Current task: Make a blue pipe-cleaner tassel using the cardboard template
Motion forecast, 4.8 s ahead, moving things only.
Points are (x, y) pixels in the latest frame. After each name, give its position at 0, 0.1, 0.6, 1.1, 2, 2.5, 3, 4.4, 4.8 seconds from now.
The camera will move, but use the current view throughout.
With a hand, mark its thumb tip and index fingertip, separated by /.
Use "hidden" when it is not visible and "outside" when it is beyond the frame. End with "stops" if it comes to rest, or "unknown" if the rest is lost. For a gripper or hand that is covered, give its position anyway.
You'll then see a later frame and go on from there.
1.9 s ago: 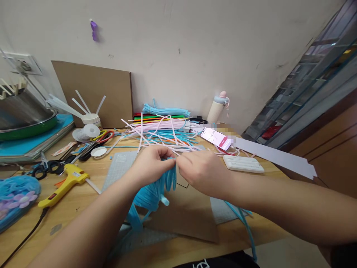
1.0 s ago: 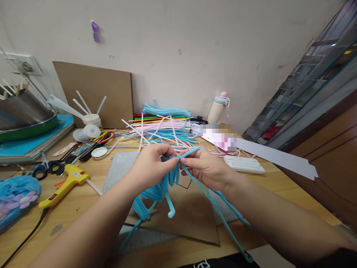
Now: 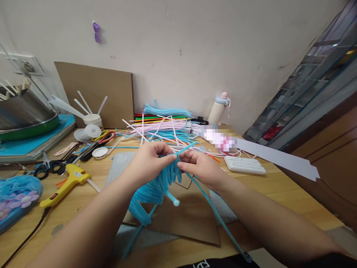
blue looped pipe-cleaner tassel: (153, 189) (152, 189) (153, 183) (156, 181) (154, 192) (150, 195) (150, 195) stops
left hand: (176, 157)/(173, 160) (173, 156)/(170, 159) (171, 146)/(165, 150) (170, 145)/(165, 149) (164, 154)/(162, 158) (161, 158)/(158, 161) stops
right hand: (176, 164)/(176, 160) (174, 168)/(176, 162) (173, 167)/(176, 171) (184, 165)/(182, 161) (185, 164)/(181, 165) (176, 172)/(174, 173) (173, 172)/(174, 173) (176, 176)/(174, 176) (173, 176)/(173, 179)

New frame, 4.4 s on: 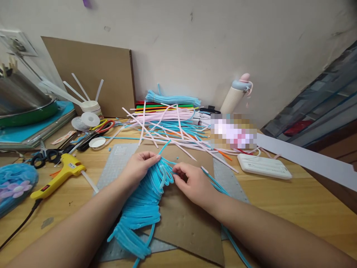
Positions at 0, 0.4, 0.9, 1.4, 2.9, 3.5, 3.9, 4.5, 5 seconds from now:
blue looped pipe-cleaner tassel: (144, 201) (144, 202) (145, 201) (144, 203) (149, 201) (151, 199) stops

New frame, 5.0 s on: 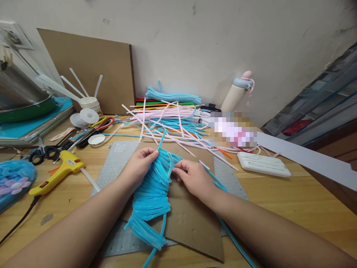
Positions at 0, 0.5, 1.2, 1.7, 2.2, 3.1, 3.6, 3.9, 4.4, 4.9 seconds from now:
blue looped pipe-cleaner tassel: (152, 197) (152, 197) (153, 192) (154, 194) (155, 195) (156, 194) (158, 194) (160, 195) stops
right hand: (175, 169)/(176, 176) (174, 170)/(177, 177) (175, 172)/(170, 167) (174, 170)/(172, 170) (173, 169)/(174, 169) (176, 168)/(176, 172) (176, 173)/(176, 177) (174, 171)/(175, 170) (175, 168)/(178, 173) (174, 166)/(180, 174)

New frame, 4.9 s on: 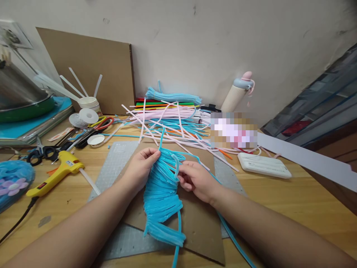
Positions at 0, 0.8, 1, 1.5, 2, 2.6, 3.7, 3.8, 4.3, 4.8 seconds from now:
blue looped pipe-cleaner tassel: (162, 195) (157, 196) (157, 197) (159, 198) (158, 198) (162, 186) (171, 191) stops
left hand: (162, 152)/(159, 155) (163, 152)/(161, 156) (166, 156)/(166, 162) (165, 156)/(165, 163) (166, 157)/(165, 163) (158, 149)/(158, 153) (166, 158)/(168, 156) (166, 158)/(168, 156) (167, 158)/(170, 156) (166, 157)/(167, 156)
right hand: (175, 167)/(180, 175) (173, 173)/(178, 178) (173, 170)/(178, 177) (173, 173)/(175, 182) (173, 173)/(175, 182) (179, 158)/(173, 159) (190, 156)/(186, 156) (190, 156)/(187, 157) (187, 155)/(186, 159) (185, 158)/(186, 163)

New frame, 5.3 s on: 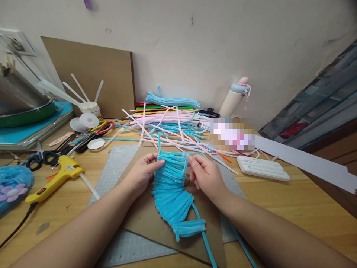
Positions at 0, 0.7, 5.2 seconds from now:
blue looped pipe-cleaner tassel: (171, 194) (141, 196) (124, 225)
left hand: (167, 162)/(167, 159) (153, 157)/(155, 156) (164, 174)/(159, 176)
right hand: (191, 158)/(190, 168) (180, 168)/(176, 169) unknown

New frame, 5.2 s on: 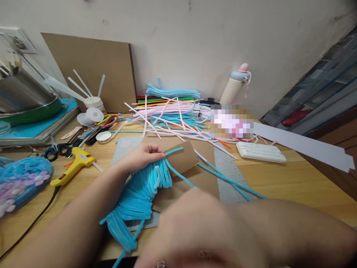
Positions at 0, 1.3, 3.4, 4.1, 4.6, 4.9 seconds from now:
blue looped pipe-cleaner tassel: (137, 198) (137, 193) (133, 209) (136, 203) (138, 197) (140, 190)
small cardboard template: (182, 159) (183, 156) (192, 203) (176, 184) (177, 152) (177, 152)
left hand: (168, 156)/(163, 160) (165, 155)/(165, 158) (169, 178)/(163, 181) (171, 164)/(159, 170) (167, 155)/(161, 160) (163, 146)/(158, 153)

